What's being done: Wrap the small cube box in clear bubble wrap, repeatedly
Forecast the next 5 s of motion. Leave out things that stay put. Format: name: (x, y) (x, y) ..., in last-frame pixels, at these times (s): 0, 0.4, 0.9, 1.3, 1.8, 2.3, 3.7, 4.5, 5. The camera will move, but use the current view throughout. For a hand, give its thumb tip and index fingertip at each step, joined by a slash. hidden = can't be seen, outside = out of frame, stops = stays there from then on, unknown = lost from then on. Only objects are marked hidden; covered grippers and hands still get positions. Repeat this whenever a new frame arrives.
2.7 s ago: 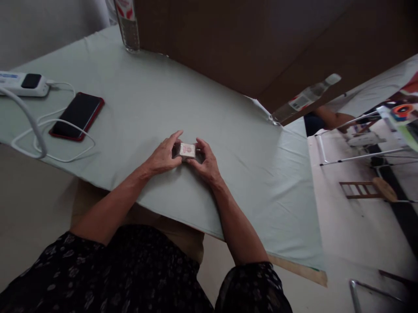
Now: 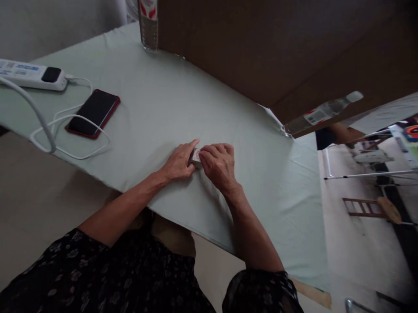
small cream cube box with red logo: (197, 157) (201, 156) (196, 169) (195, 167) (202, 162) (202, 162) (219, 153) (248, 161) (248, 161)
clear bubble wrap sheet: (197, 158) (202, 153) (203, 157) (201, 155) (206, 150) (205, 146) (201, 160) (199, 153) (197, 155)
left hand: (191, 165)/(200, 140) (191, 164)/(201, 136) (199, 161)/(198, 146) (195, 156)/(198, 141) (197, 153)/(191, 144) (174, 143)/(174, 144) (191, 178)/(194, 149) (189, 170)/(192, 143) (186, 161)/(190, 141)
right hand: (201, 153)/(196, 157) (209, 137)/(205, 139) (215, 110)/(212, 116) (207, 137)/(211, 140) (221, 145)/(218, 149) (227, 145)/(229, 143) (218, 159)/(221, 146) (196, 167)/(205, 150) (203, 169)/(208, 157)

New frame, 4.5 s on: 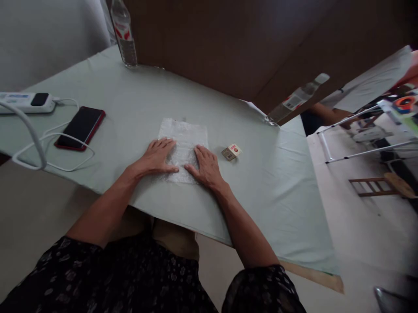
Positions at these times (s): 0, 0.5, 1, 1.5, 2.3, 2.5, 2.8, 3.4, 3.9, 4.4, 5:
small cream cube box with red logo: (232, 152) (232, 152) (231, 152) (182, 154) (182, 153) (181, 154) (181, 154) (181, 154) (181, 154) (183, 153) (184, 158)
clear bubble wrap sheet: (183, 150) (180, 153) (180, 153) (180, 153) (180, 153) (180, 153) (180, 153) (182, 151) (182, 142) (184, 141) (186, 145)
left hand: (177, 169)/(177, 143) (173, 160)/(175, 142) (174, 169)/(177, 144) (174, 169)/(175, 140) (169, 163)/(176, 141) (167, 157)/(173, 138) (165, 154)/(174, 143) (173, 154)/(174, 151) (178, 160)/(176, 156) (180, 150)/(175, 153) (181, 152)/(177, 153)
right hand: (184, 165)/(191, 149) (190, 166)/(195, 155) (228, 155)/(241, 147) (184, 160)/(185, 147) (183, 161)/(185, 145) (189, 166)/(191, 154) (183, 185)/(180, 185) (182, 180)/(181, 184) (187, 151)/(185, 154) (189, 149)/(191, 152) (192, 150)/(193, 152)

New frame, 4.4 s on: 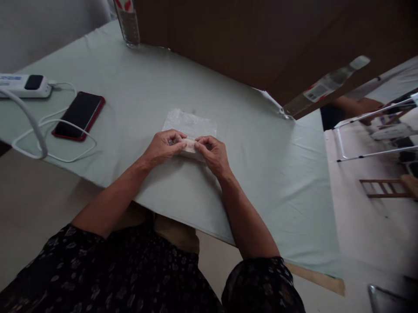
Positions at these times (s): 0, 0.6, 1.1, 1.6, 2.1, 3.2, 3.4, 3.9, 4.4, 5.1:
small cream cube box with red logo: (189, 147) (189, 152) (184, 151) hidden hidden (196, 154) (195, 154) stops
clear bubble wrap sheet: (189, 134) (192, 138) (192, 139) (188, 138) (196, 138) (201, 145) (201, 144) (203, 144) (198, 140) (195, 142)
left hand: (185, 144)/(180, 147) (187, 146)/(182, 147) (176, 142)/(177, 135) (169, 144)/(159, 141) (172, 145)/(169, 146) (189, 154)/(191, 151) (188, 154)/(191, 151) (189, 154)/(192, 150) (188, 156)/(195, 140) (191, 154)/(197, 144)
right hand: (195, 143)/(197, 146) (198, 144)/(199, 146) (183, 156)/(182, 151) (179, 155)/(180, 148) (180, 155)/(180, 148) (206, 152)/(216, 143) (203, 149)/(215, 136) (202, 145)/(219, 130) (195, 148)/(202, 130) (206, 142)/(210, 137)

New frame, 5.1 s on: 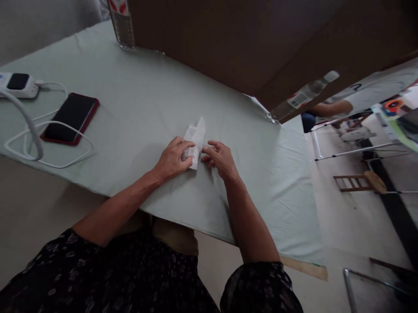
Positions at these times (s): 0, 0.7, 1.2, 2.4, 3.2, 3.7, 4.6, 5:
clear bubble wrap sheet: (193, 145) (193, 145) (192, 150) (195, 153) (193, 154) (192, 156) (187, 161) (189, 160)
left hand: (189, 157)/(194, 147) (188, 158)/(196, 149) (189, 157)/(187, 136) (192, 159)/(190, 137) (190, 158)/(192, 155) (190, 159)/(189, 156) (189, 155)/(190, 153) (187, 159)/(190, 144)
right hand: (203, 145)/(206, 140) (192, 140)/(195, 142) (193, 149)/(189, 150) (202, 153)/(206, 145) (185, 168)/(192, 148) (198, 146)/(200, 138) (187, 162)/(192, 153) (195, 148)/(193, 147)

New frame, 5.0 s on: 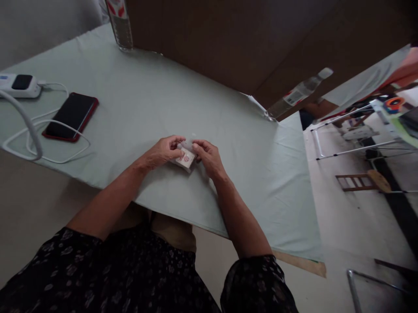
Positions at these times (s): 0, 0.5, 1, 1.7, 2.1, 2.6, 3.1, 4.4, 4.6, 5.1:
small cream cube box with red logo: (185, 159) (184, 156) (179, 153) (183, 152) (185, 148) (182, 147) (181, 146) (171, 161) (172, 157) (184, 154)
clear bubble wrap sheet: (185, 156) (184, 155) (179, 153) (183, 152) (184, 149) (182, 147) (181, 146) (181, 148) (177, 149) (185, 143)
left hand: (184, 154)/(187, 141) (183, 151)/(186, 141) (181, 147)/(184, 140) (177, 152)/(182, 134) (176, 151)/(179, 129) (177, 157)/(182, 131) (179, 156)/(184, 130) (183, 146)/(181, 136) (180, 144)/(181, 135) (178, 138)/(176, 135)
right hand: (191, 144)/(190, 144) (188, 144)/(188, 146) (184, 156)/(180, 153) (180, 167)/(185, 138) (181, 160)/(187, 136) (189, 149)/(188, 145) (190, 138)/(188, 141) (198, 97)/(197, 102) (205, 104)/(204, 111) (200, 137)/(198, 142)

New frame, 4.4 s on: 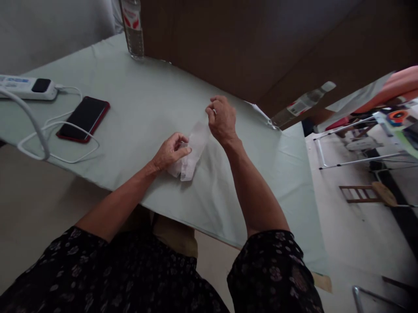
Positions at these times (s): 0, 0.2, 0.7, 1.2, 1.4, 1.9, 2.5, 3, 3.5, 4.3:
small cream cube box with red logo: (183, 167) (183, 162) (195, 160) (195, 160) (195, 160) (195, 160) (203, 154) (237, 158) (237, 158) (226, 150)
clear bubble wrap sheet: (191, 154) (188, 155) (195, 150) (197, 143) (196, 150) (196, 150) (196, 150) (196, 150) (190, 156) (190, 156)
left hand: (189, 151)/(187, 142) (186, 149)/(187, 141) (184, 143)/(182, 140) (167, 142)/(165, 143) (163, 139)/(164, 134) (181, 138)/(186, 139) (182, 166)/(187, 143) (182, 164)/(186, 141) (178, 174)/(182, 144) (175, 162)/(183, 142)
right hand: (205, 105)/(203, 109) (212, 112)/(210, 118) (206, 143)/(204, 148) (216, 146)/(217, 144) (224, 144)/(227, 139) (199, 177)/(195, 176) (202, 159)/(205, 145) (219, 159)/(225, 144) (192, 185)/(196, 155) (220, 156)/(228, 143)

